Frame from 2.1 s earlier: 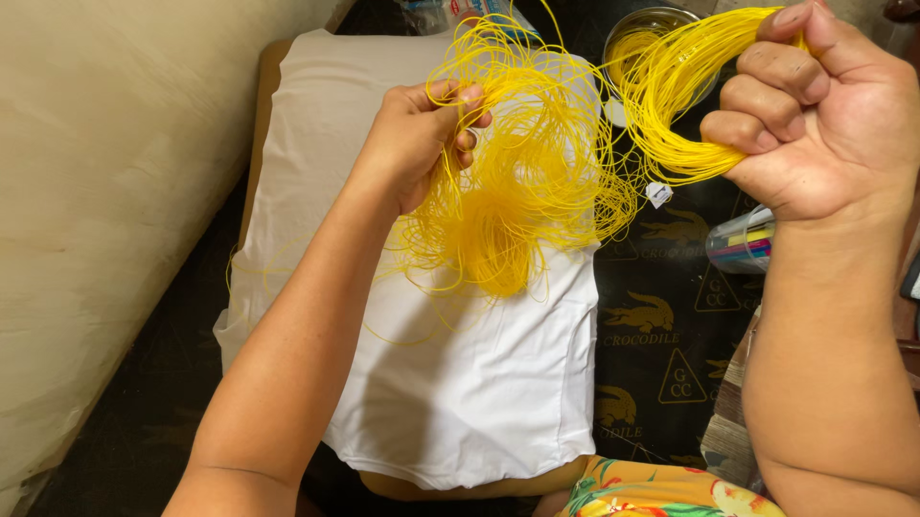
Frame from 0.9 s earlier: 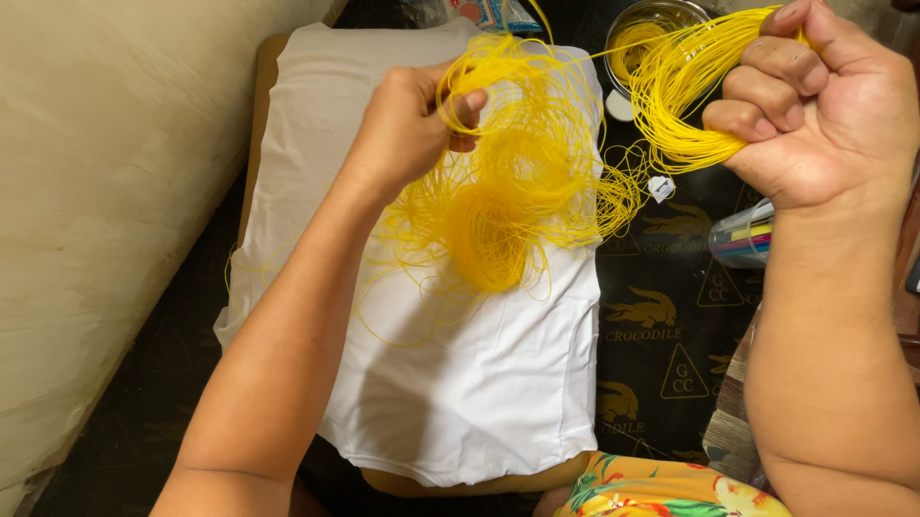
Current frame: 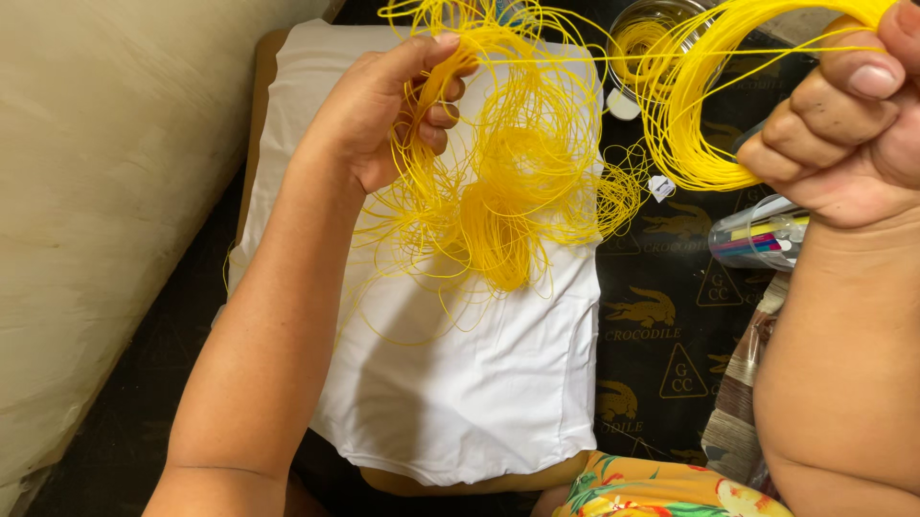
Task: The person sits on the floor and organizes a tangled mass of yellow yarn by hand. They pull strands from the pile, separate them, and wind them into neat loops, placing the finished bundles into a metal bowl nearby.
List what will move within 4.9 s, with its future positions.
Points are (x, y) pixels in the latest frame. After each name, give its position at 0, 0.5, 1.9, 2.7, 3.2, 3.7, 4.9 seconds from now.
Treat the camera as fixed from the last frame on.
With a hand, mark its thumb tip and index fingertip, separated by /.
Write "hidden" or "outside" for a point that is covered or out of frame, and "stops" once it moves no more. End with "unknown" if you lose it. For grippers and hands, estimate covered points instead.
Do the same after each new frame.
coiled loop of yellow yarn: (712, 79) (733, 102) (705, 112) (725, 92) (752, 81) (755, 82) (678, 189)
left hand: (446, 38)/(464, 70) (435, 20)/(456, 52) (453, 67)/(458, 37) (458, 56)/(441, 15) (463, 80)/(474, 74) (488, 90)/(478, 76) (419, 19)/(418, 32)
right hand: (901, 7)/(893, 97) (870, 69)/(859, 139) (784, 68)/(800, 103) (829, 35)/(836, 77) (877, 38)/(901, 78) (914, 54)/outside (728, 216)/(712, 228)

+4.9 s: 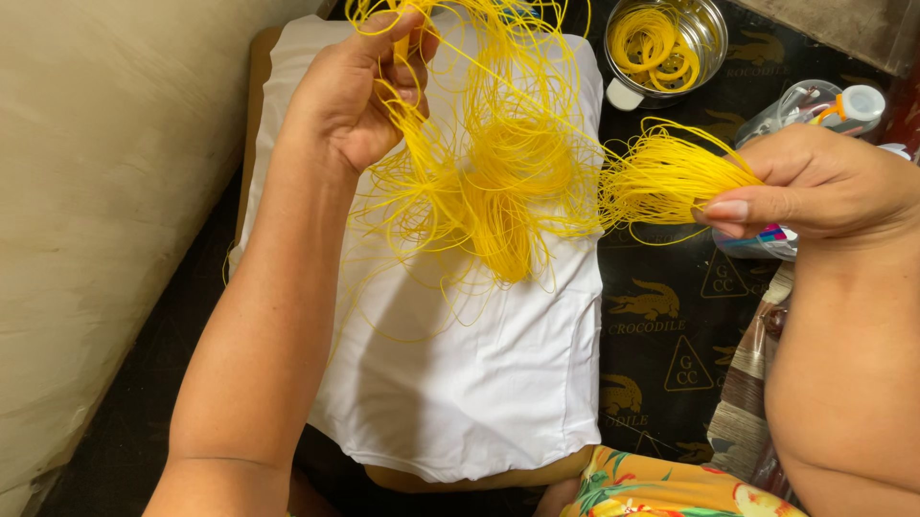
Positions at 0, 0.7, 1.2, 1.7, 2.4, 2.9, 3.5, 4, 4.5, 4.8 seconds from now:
coiled loop of yellow yarn: (678, 180) (751, 131) (747, 102) (772, 97) (740, 97) (653, 110) (548, 143) (534, 164) (510, 200) (514, 225)
left hand: (409, 14)/(408, 27) (432, 21)/(423, 46) (431, 26)/(434, 44) (416, 25)/(431, 40) (434, 28)/(430, 55) (451, 50)/(454, 75) (487, 82)/(487, 100) (492, 88)/(496, 104) (492, 86)/(491, 109) (509, 106)/(491, 148)
right hand: (730, 206)/(714, 218) (841, 115)/(855, 171) (840, 68)/(849, 122) (901, 79)/(889, 134) (840, 48)/(847, 101) (707, 46)/(694, 82) (538, 128)/(523, 136) (539, 135)/(525, 143) (511, 178)/(509, 199) (534, 194)/(548, 211)

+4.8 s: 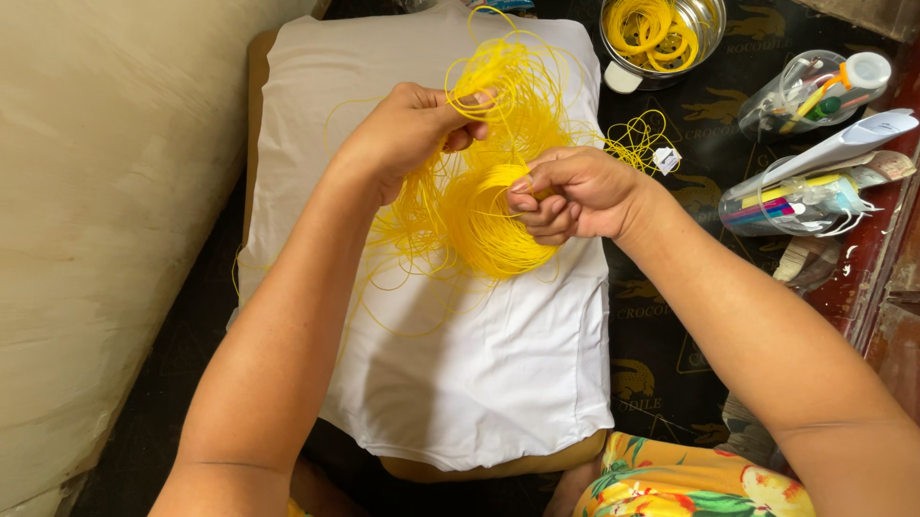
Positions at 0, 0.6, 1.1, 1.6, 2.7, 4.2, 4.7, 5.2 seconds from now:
coiled loop of yellow yarn: (506, 218) (524, 227) (516, 230) (529, 227) (534, 225) (536, 159) (472, 20) (605, 179)
tangled mass of yellow yarn: (471, 169) (480, 190) (482, 187) (486, 186) (484, 184) (515, 243) stops
left hand: (493, 96)/(478, 141) (439, 125)/(513, 130) (509, 160)/(533, 146) (503, 182)/(546, 161) (523, 201)/(513, 195) (504, 154)/(494, 154) outside (608, 132)/(584, 124)
right hand: (525, 186)/(540, 202) (535, 186)/(549, 205) (535, 212)/(531, 216) (553, 195)/(544, 197) (587, 167)/(541, 186) (524, 174)/(537, 135) (613, 138)/(595, 132) (658, 80)/(601, 98)

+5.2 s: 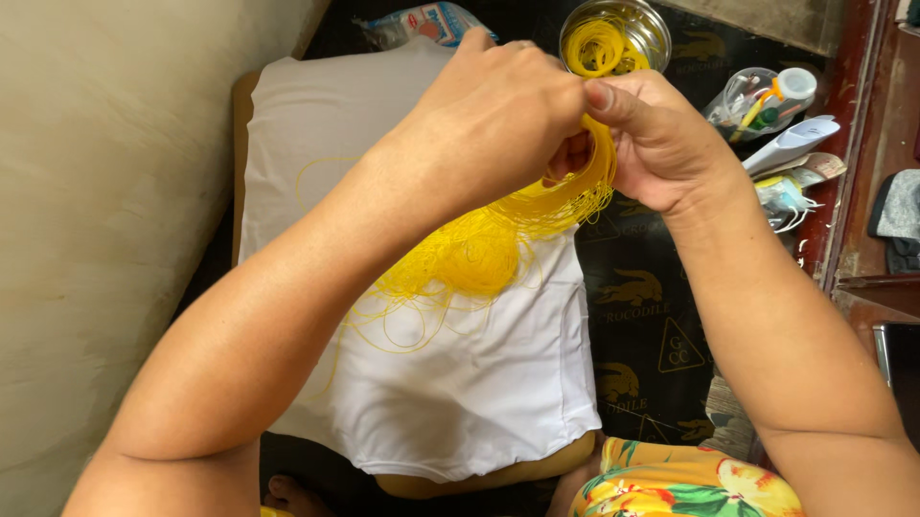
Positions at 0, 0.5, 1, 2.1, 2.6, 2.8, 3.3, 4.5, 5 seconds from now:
coiled loop of yellow yarn: (568, 180) (600, 126) (636, 112) (740, 42) (670, 21) (650, 4) (664, 1) (597, 30) (602, 33)
tangled mass of yellow yarn: (460, 251) (460, 251) (460, 251) (423, 192) (497, 167) stops
left hand: (565, 136)/(543, 131) (607, 76)/(603, 66) (647, 60)/(673, 48) (298, 151)/(270, 114) (415, 138)/(354, 28) (530, 118)/(480, 47) (471, 44)/outside (604, 19)/(585, 28) unknown
right hand: (603, 87)/(557, 107) (666, 40)/(632, 77) (717, 39)/(683, 112) outside/(840, 38) outside outside outside outside outside/(671, 11)

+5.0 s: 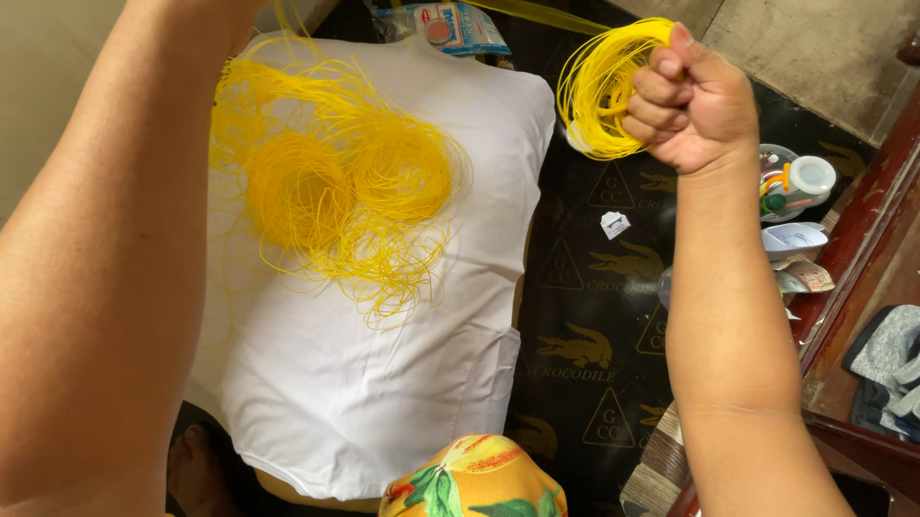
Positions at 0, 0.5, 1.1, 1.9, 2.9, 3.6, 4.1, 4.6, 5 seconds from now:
coiled loop of yellow yarn: (611, 86) (656, 89) (593, 165) (637, 145) (532, 190) (503, 185) (647, 178) outside (654, 219)
tangled mass of yellow yarn: (333, 187) (333, 187) (333, 187) (333, 187) (333, 187) (333, 187) (354, 185) (372, 158) (270, 141)
right hand: (685, 27)/(683, 78) (745, 35)/(735, 82) (678, 112)/(657, 189) (702, 86)/(696, 121) (548, 151)/(536, 188) (525, 147)/(529, 214) (749, 134)/(717, 193) outside (730, 175)/(708, 224)

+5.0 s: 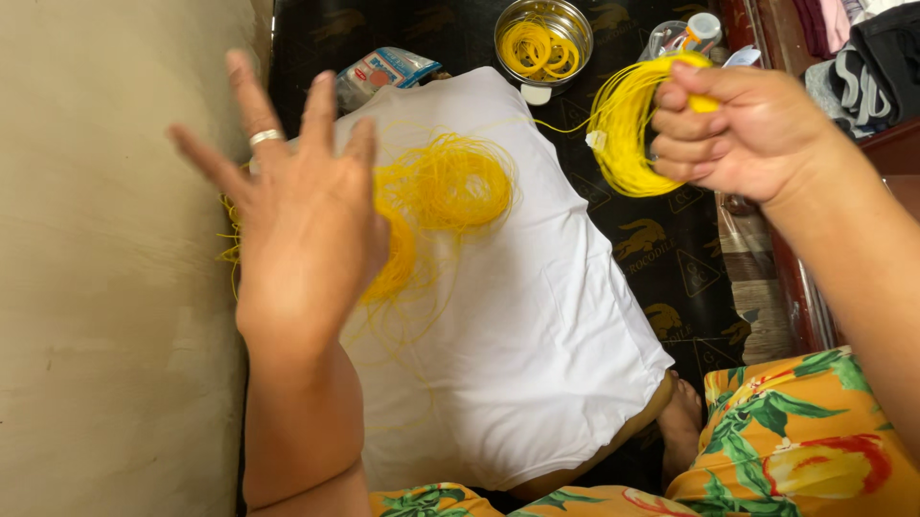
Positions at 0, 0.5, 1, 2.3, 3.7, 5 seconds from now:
coiled loop of yellow yarn: (644, 124) (538, 238) (490, 191) (561, 147) (522, 176) (500, 177)
left hand: (360, 212)/(375, 111) (532, 235)/(534, 229) (470, 122)/(486, 151) (458, 198)/(466, 194) (516, 162)/(502, 154) (475, 145)/(471, 133)
right hand: (678, 65)/(687, 102) (547, 209)/(574, 242) (540, 137)/(538, 168) (610, 79)/(592, 116) (517, 134)/(518, 166) (499, 129)/(512, 162)

